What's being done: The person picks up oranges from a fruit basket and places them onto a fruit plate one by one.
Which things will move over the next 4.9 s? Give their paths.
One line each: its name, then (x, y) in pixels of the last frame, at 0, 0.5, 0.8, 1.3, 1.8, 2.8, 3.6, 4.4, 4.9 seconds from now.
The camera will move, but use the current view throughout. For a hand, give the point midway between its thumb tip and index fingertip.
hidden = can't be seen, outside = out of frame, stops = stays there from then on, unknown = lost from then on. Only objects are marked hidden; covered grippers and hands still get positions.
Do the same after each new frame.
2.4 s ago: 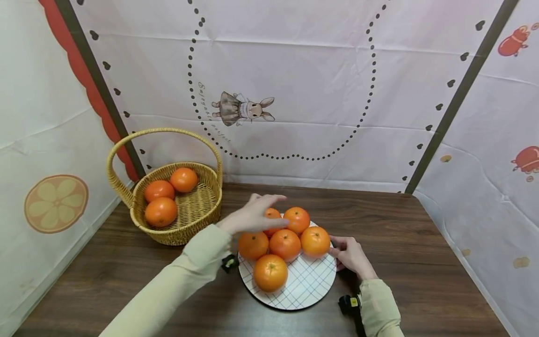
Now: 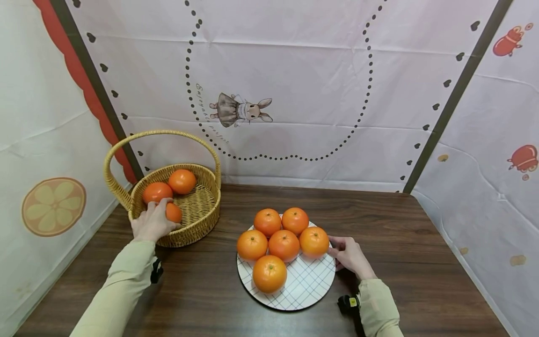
orange: (166, 214) (167, 211) (170, 202) (190, 209) (219, 222) (272, 244) (292, 252) (303, 259) (307, 264)
left hand: (168, 211) (166, 204) (165, 198) (184, 206) (214, 218) (268, 240) (288, 250) (296, 258) (301, 262)

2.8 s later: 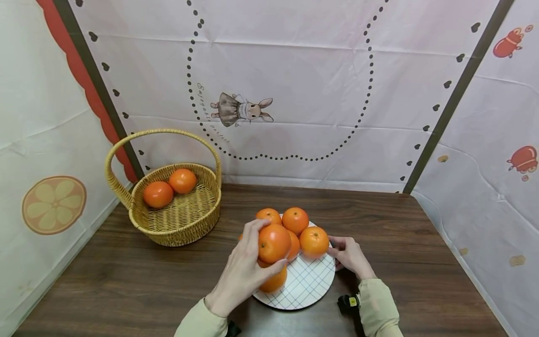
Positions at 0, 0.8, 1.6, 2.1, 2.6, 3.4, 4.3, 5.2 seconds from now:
orange: (273, 243) (293, 251) (303, 258) (307, 263) (307, 266) (306, 271) stops
left hand: (269, 240) (288, 250) (296, 257) (301, 262) (300, 264) (301, 270) stops

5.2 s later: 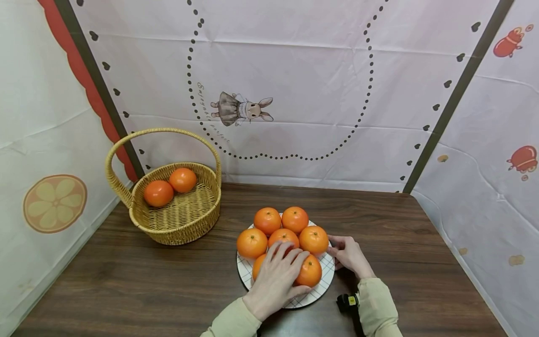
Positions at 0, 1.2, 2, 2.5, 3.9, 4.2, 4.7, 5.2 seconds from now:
left hand: (299, 271) (296, 271) (297, 269) (242, 220) (158, 192) stops

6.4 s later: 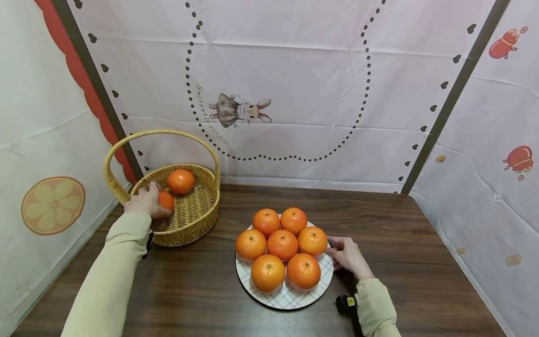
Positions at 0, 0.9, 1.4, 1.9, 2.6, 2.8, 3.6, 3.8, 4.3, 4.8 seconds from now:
orange: (160, 204) (170, 201) (175, 200) (190, 201) (221, 214) (229, 216) (246, 220) (248, 221) (261, 215) (268, 216)
left hand: (155, 200) (165, 196) (171, 196) (184, 198) (218, 210) (226, 214) (242, 219) (244, 219) (257, 212) (265, 208)

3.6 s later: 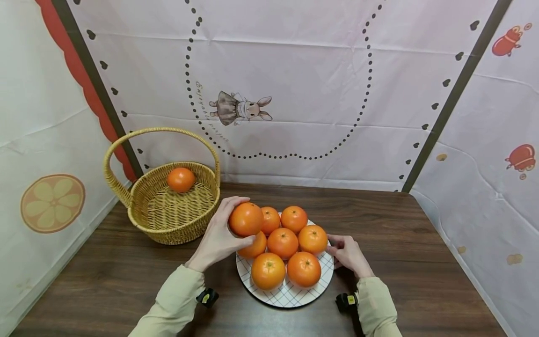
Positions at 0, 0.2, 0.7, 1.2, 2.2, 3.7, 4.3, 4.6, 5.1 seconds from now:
orange: (246, 219) (248, 219) (261, 214) (268, 214) (281, 211) (285, 212) stops
left hand: (242, 218) (244, 218) (257, 210) (265, 207) (277, 204) stops

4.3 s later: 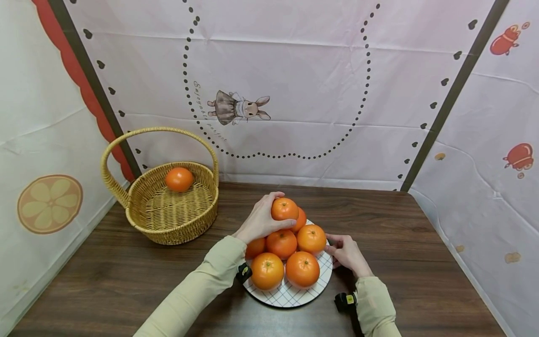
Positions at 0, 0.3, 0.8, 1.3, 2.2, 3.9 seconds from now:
left hand: (279, 207) (279, 207) (278, 207) (266, 198) (219, 188) (169, 182)

